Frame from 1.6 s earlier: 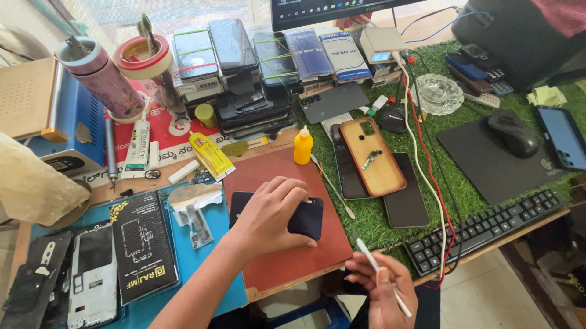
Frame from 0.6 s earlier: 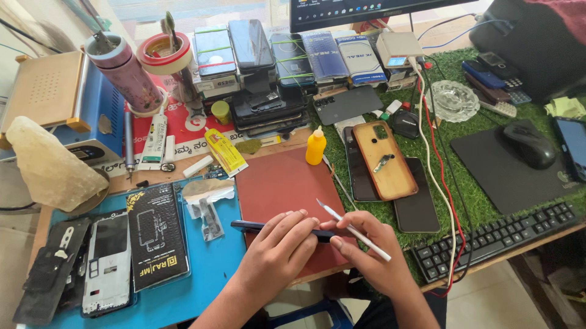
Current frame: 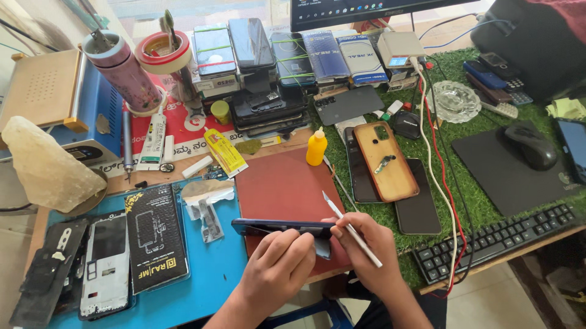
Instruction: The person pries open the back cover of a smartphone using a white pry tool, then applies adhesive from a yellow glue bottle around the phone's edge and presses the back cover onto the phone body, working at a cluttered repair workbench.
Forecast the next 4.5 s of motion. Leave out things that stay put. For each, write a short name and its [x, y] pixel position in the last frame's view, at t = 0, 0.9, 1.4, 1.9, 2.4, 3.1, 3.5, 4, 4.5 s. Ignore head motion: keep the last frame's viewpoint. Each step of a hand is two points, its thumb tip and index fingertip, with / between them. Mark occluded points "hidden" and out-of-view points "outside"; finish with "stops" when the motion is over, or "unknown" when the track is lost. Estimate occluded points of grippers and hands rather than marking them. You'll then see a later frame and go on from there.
dark blue smartphone: [284, 228] [284, 231] [300, 226] [321, 230] [327, 225] [324, 235] stops
white craft knife (pry tool): [353, 231] [352, 232] [372, 233] [332, 211] [331, 205] [310, 209] stops
left hand: [307, 252]/[311, 243] [306, 255]/[307, 251] [292, 241]/[292, 237] [300, 229]/[296, 217] [328, 250]/[326, 229] [323, 245]/[325, 240] [321, 245]/[326, 236] [324, 250]/[329, 247] [320, 248]/[324, 245]
right hand: [335, 232]/[340, 222] [337, 239]/[340, 225] [353, 240]/[362, 222] [334, 260]/[323, 201] [349, 255]/[325, 200] [324, 225]/[313, 207] [340, 228]/[313, 205] [327, 233]/[311, 207] [324, 236]/[312, 208]

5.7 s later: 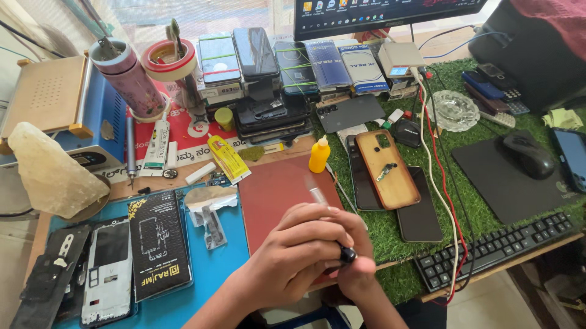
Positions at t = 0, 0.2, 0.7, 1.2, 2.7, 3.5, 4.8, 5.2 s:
dark blue smartphone: [334, 249] [336, 252] [339, 247] [341, 246] [349, 246] stops
white craft knife (pry tool): [327, 209] [416, 224] [400, 296] [401, 299] [424, 296] [425, 296] [412, 299] [410, 301]
left hand: [330, 260]/[338, 256] [325, 261]/[337, 258] [341, 260]/[336, 251] [342, 259]/[337, 251] stops
right hand: [371, 268]/[330, 211] [442, 264]/[419, 217] [420, 309]/[421, 293] [411, 310]/[415, 295] [427, 300]/[420, 290] [426, 302]/[422, 289] [412, 306]/[417, 295] [409, 310]/[416, 299]

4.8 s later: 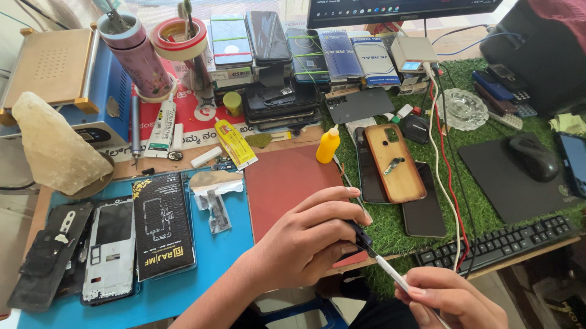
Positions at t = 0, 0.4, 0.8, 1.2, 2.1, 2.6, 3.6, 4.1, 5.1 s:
white craft knife (pry tool): [411, 292] [409, 294] [411, 294] [411, 294] [429, 296] [429, 285] [407, 295] [399, 293] [383, 294]
right hand: [410, 299]/[416, 288] [408, 302]/[415, 291] [408, 305]/[416, 294] [409, 313]/[416, 298] [433, 311]/[441, 291] [431, 297]/[437, 278] [405, 298]/[408, 290] [393, 292]/[399, 287] [379, 295]/[386, 292]

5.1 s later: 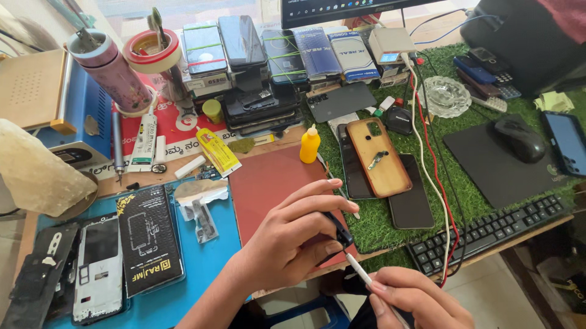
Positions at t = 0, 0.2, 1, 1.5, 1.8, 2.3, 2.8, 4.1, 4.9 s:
dark blue smartphone: [337, 230] [337, 229] [319, 227] [305, 225] stops
white craft knife (pry tool): [376, 290] [376, 288] [360, 229] [354, 216] [354, 220] [357, 221] [358, 224] [388, 276] [378, 270]
left hand: [338, 248]/[327, 239] [338, 247]/[326, 236] [327, 250]/[309, 233] [304, 237]/[306, 234] [307, 248]/[305, 241] [311, 254]/[292, 259] [303, 267]/[294, 261] [293, 264]/[288, 256] [291, 267]/[284, 260]
right hand: [373, 291]/[379, 288] [371, 285]/[375, 281] [342, 251]/[349, 239] [335, 231]/[343, 221] [333, 232]/[342, 225] [335, 234]/[347, 225] [335, 235]/[349, 229] [385, 284]/[380, 266] [379, 278]/[372, 264]

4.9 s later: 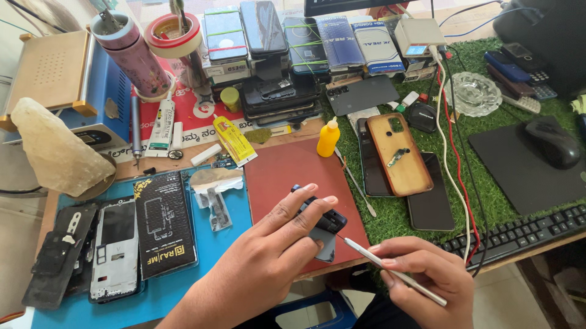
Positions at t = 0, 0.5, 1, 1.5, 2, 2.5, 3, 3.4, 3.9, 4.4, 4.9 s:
white craft knife (pry tool): [392, 270] [381, 261] [401, 272] [391, 273] [384, 274] [386, 274] [435, 283] [401, 290] [384, 290] [375, 287] [375, 288]
left hand: [303, 261]/[297, 253] [299, 260]/[296, 250] [308, 274]/[297, 252] [303, 272]/[299, 249] [294, 268]/[295, 252] [300, 274]/[300, 257] [292, 264]/[300, 249] [293, 272]/[299, 260] [293, 277]/[293, 265] [278, 278]/[279, 272] [287, 282]/[278, 275]
right hand: [392, 278]/[386, 263] [381, 272]/[376, 258] [399, 279]/[398, 266] [391, 285]/[386, 268] [381, 282]/[382, 271] [389, 283]/[387, 272] [445, 300]/[442, 286] [398, 294]/[399, 282] [377, 293]/[381, 282] [370, 291]/[372, 282] [370, 290]/[372, 283]

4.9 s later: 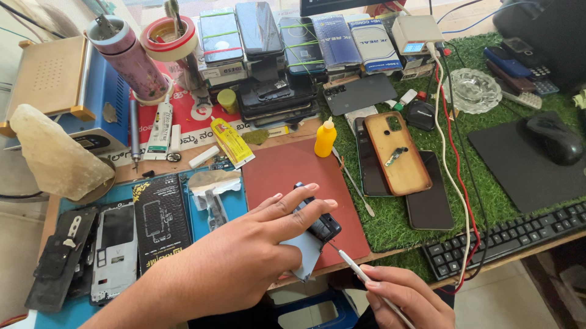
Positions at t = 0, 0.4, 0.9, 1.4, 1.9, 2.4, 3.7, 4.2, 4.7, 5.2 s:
dark blue smartphone: [318, 221] [317, 221] [317, 222] [317, 222] [317, 223] [319, 224] [312, 250] [318, 252] [311, 239] [312, 225]
white craft knife (pry tool): [375, 288] [377, 295] [368, 290] [356, 296] [399, 271] [348, 216] stops
left hand: [285, 283]/[277, 276] [287, 279]/[284, 269] [287, 279]/[286, 271] [293, 284]/[310, 271] [290, 283]/[289, 269] [289, 273]/[295, 258] [320, 259]/[324, 246] [321, 262]/[332, 246] [323, 252]/[327, 237] [324, 239]/[323, 229]
right hand: [370, 290]/[372, 283] [371, 293]/[375, 286] [360, 291]/[364, 284] [355, 303]/[355, 299] [403, 285]/[394, 267] [339, 238]/[344, 215] [323, 271]/[323, 265] [335, 269]/[336, 257] [338, 271]/[337, 261] [340, 274]/[335, 262]

